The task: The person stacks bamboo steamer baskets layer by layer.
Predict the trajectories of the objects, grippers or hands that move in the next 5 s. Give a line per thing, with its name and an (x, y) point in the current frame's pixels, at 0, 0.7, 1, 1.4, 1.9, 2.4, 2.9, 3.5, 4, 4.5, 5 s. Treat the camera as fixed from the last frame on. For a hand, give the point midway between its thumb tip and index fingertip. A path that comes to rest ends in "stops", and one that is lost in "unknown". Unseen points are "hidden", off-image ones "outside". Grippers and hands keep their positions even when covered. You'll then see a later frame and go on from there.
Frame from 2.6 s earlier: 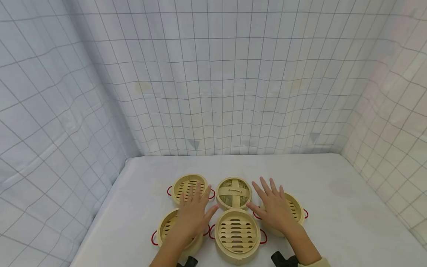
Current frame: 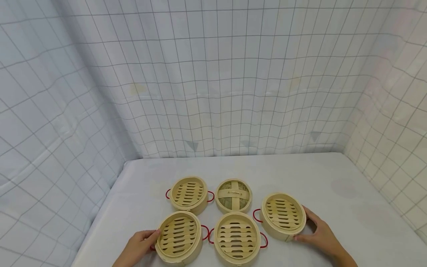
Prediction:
bamboo steamer basket with red handles: (179, 237) (178, 238) (176, 239) (180, 230) (220, 199) (260, 189) (279, 196) (287, 206) stops
left hand: (155, 231) (156, 233) (153, 235) (157, 222) (196, 192) (234, 182) (253, 189) (261, 196) (263, 196) stops

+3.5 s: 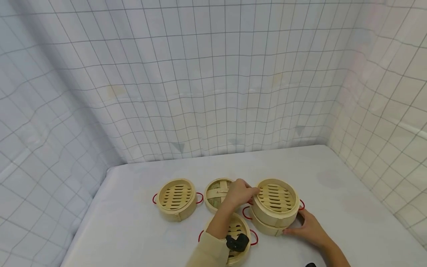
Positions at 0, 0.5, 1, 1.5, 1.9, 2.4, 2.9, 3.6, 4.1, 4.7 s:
left hand: (249, 195) (252, 194) (253, 195) (253, 195) (252, 195) (251, 195) (250, 198) (218, 199) (197, 222) (204, 227)

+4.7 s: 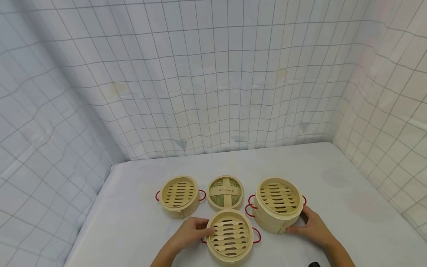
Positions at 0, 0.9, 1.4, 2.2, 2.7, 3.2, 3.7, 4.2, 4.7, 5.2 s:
bamboo steamer basket with red handles: (230, 236) (230, 236) (230, 235) (222, 198) (248, 182) (262, 178) (278, 183) (283, 190) stops
left hand: (207, 225) (207, 228) (206, 226) (196, 191) (220, 174) (235, 170) (249, 174) (255, 182) (256, 184) (256, 185)

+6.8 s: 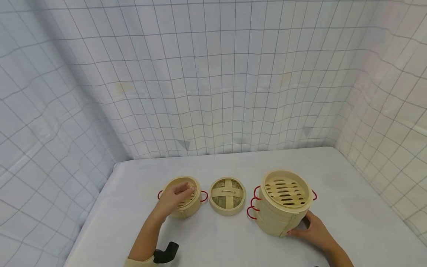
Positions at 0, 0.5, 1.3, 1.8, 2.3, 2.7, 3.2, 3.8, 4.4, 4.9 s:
bamboo steamer basket with red handles: (183, 197) (183, 197) (182, 197) (181, 197) (180, 198) (181, 183) (205, 169) (242, 159) (271, 163) (290, 173)
left hand: (184, 185) (151, 187) (160, 191) (160, 191) (157, 193) (154, 181) (178, 167) (213, 154) (240, 155) (255, 165)

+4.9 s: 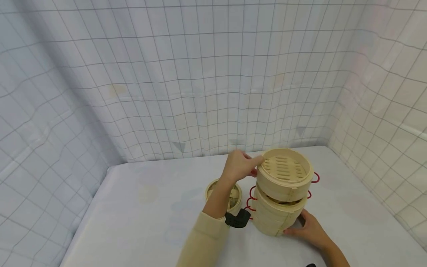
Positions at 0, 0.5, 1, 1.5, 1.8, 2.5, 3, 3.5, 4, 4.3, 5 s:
bamboo steamer basket with red handles: (285, 173) (286, 180) stops
woven bamboo steamer lid: (225, 196) (225, 196) (225, 196) (225, 196) (225, 196) (225, 196) (224, 195) (225, 194) (221, 177) (225, 148) (267, 149)
left hand: (250, 165) (255, 171) (253, 174) (251, 177) (254, 173) (218, 179) (217, 190) (218, 191) (213, 172) (216, 145) (257, 139)

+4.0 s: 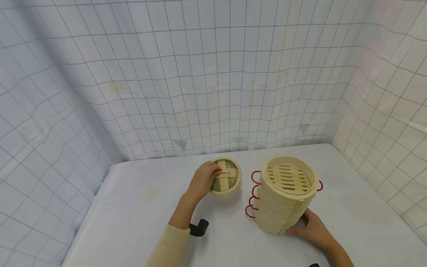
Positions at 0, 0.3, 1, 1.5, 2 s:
woven bamboo steamer lid: (223, 177) (228, 148) (271, 149) (294, 159) (301, 171)
left hand: (215, 171) (218, 143) (260, 138) (281, 148) (288, 159)

